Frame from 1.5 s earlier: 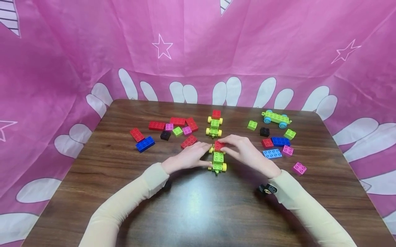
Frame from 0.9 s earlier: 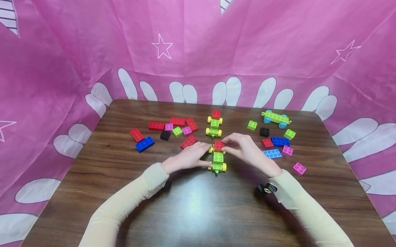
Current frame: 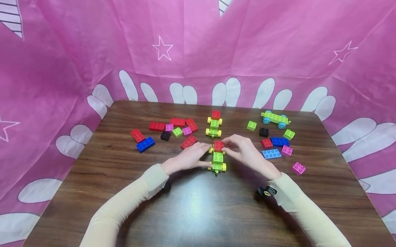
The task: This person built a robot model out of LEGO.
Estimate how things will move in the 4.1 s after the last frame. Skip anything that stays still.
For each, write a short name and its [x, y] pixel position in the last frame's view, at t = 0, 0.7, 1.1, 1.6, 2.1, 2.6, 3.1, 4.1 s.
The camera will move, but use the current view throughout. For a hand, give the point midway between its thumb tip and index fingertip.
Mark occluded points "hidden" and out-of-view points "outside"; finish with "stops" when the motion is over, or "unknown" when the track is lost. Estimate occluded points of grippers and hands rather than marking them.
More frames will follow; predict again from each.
lime green LEGO car with yellow wheels and red top brick: [218, 157] [218, 157] [219, 158] [223, 156] [226, 154] [228, 153] [230, 151] [234, 147]
light blue flat LEGO plate: [272, 154] [272, 154] [272, 154] [272, 154] [272, 154] [272, 154] [269, 156] [263, 161]
left hand: [216, 156] [216, 158] [217, 158] [221, 157] [224, 155] [226, 154] [229, 152] [233, 149]
right hand: [226, 148] [226, 148] [228, 148] [236, 148] [256, 146] [272, 153] [271, 159] [273, 163]

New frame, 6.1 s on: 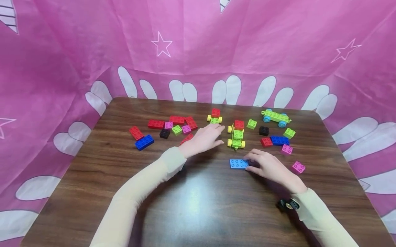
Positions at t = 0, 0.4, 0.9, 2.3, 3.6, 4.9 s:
light blue flat LEGO plate: [239, 164] [234, 163] [231, 163] [219, 159] [218, 159] [215, 160]
red 2x4 LEGO brick: [186, 139] [186, 139] [186, 139] [190, 140] [190, 140] [194, 145]
left hand: [229, 135] [211, 137] [199, 140] [193, 143] [193, 141] [198, 145]
right hand: [250, 166] [244, 166] [241, 166] [229, 162] [229, 162] [226, 163]

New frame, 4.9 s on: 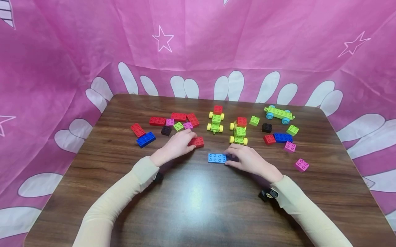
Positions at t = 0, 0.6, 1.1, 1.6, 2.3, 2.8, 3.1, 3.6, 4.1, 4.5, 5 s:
red 2x4 LEGO brick: [196, 143] [200, 146] [202, 151] [203, 153] [205, 155] [206, 155] stops
left hand: [200, 143] [204, 148] [207, 153] [208, 154] [211, 156] [212, 156] stops

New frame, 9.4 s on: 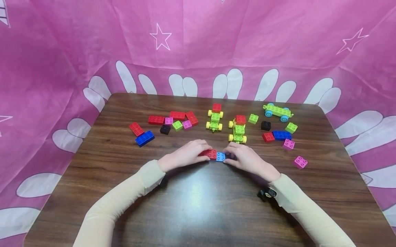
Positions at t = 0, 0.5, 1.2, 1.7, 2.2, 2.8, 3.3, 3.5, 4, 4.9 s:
left hand: [216, 156] [214, 155] [213, 155] [212, 155] [203, 139] [194, 118] [196, 116] stops

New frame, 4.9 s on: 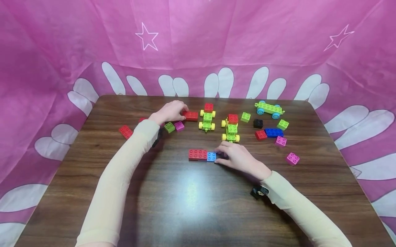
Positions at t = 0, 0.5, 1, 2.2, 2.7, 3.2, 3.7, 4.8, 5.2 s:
red 2x4 LEGO brick: [190, 116] [192, 119] [197, 132] [213, 149] [218, 153] stops
left hand: [190, 114] [191, 120] [196, 133] [213, 149] [217, 153] [217, 155] [217, 156] [206, 155] [206, 155]
right hand: [219, 159] [220, 159] [219, 158] [229, 159] [232, 157] [230, 158] [229, 157] [226, 156] [221, 156]

